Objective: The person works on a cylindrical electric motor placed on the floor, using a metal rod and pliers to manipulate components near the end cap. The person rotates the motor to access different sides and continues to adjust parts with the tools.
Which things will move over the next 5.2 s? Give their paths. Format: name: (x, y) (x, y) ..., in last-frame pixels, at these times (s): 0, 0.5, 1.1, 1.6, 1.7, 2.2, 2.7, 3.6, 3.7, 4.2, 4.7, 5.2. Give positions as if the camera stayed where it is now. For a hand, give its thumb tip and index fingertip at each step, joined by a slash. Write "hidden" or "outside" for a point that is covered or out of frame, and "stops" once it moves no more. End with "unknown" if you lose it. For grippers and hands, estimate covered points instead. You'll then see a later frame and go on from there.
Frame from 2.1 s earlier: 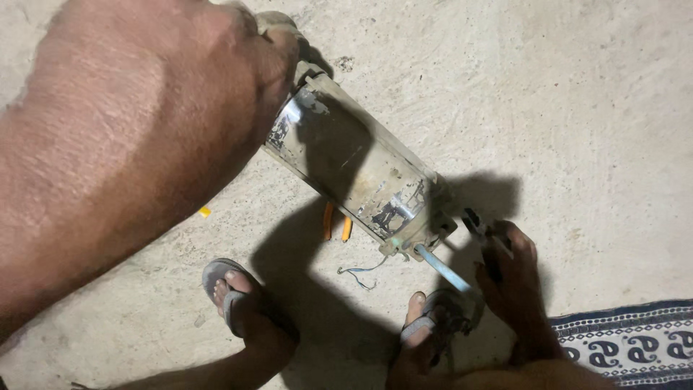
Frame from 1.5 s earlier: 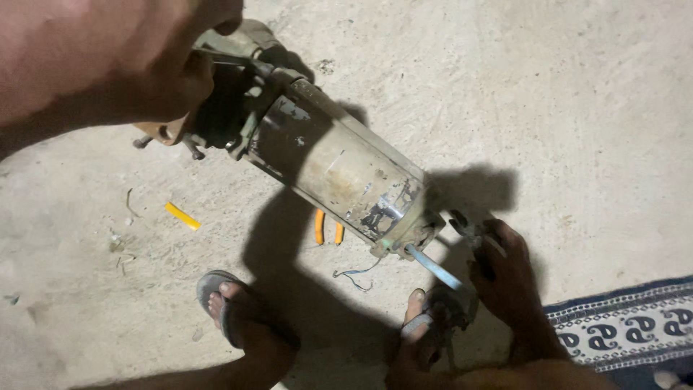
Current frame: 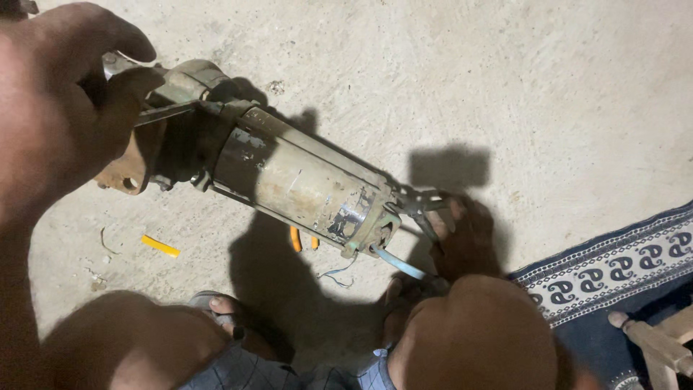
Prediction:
left hand: (153, 71)/(140, 44) (146, 72)/(132, 46) (148, 76)/(127, 44) (146, 70)/(127, 43) (148, 71)/(127, 44) (148, 77)/(127, 50) (149, 72)/(129, 46) stops
right hand: (437, 229)/(431, 204) (439, 229)/(433, 206) (437, 229)/(432, 206) (437, 229)/(431, 207) (439, 229)/(434, 208) (437, 230)/(431, 209) (430, 232)/(422, 213) (430, 229)/(426, 211) (432, 229)/(427, 210) (437, 218)/(458, 203) (439, 230)/(436, 219) (442, 240)/(426, 216)

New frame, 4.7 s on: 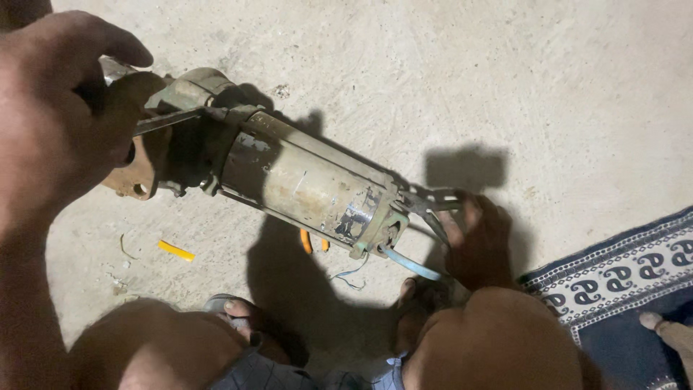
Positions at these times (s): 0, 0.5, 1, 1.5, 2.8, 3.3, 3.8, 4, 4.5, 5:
metal rod wrench: (167, 120) (165, 122) (163, 120) (164, 120) (166, 119) (165, 120) (169, 120) (169, 121) (167, 121) (181, 117)
dark-handled pliers: (431, 208) (427, 213) (430, 212) (429, 213) (430, 211) (427, 210) (434, 213) (434, 212) (425, 216) (504, 235)
left hand: (152, 73)/(135, 49) (149, 72)/(135, 50) (158, 67)/(132, 45) (151, 74)/(132, 48) (149, 77)/(130, 52) (154, 81)/(134, 58) (161, 73)/(144, 53) (157, 76)/(141, 54) (152, 73)/(138, 54) (164, 135)/(148, 76)
right hand: (451, 228)/(447, 217) (454, 238)/(437, 214) (445, 224)/(439, 206) (444, 220)/(443, 201) (452, 226)/(451, 209) (449, 219)/(449, 196) (454, 221)/(445, 208) (448, 224)/(445, 214) (437, 230)/(431, 213) (483, 264)/(491, 232)

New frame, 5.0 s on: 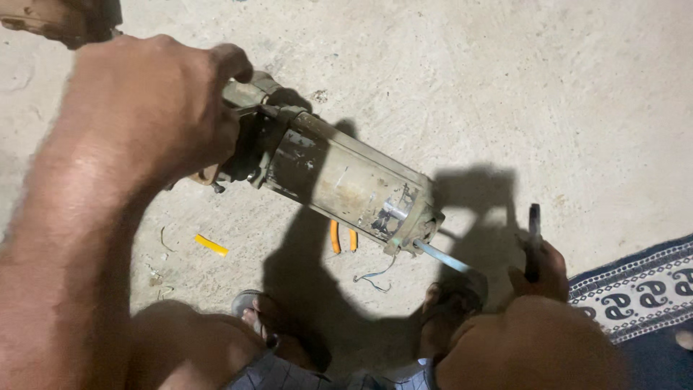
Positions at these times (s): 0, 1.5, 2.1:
metal rod wrench: (245, 110) (222, 219) (215, 205)
dark-handled pliers: (534, 243) (471, 181) (462, 172)
left hand: (230, 125)/(219, 73) (216, 253)/(214, 266) (194, 241)/(198, 249)
right hand: (511, 272)/(519, 239) (467, 188)/(469, 188) (458, 189)/(469, 195)

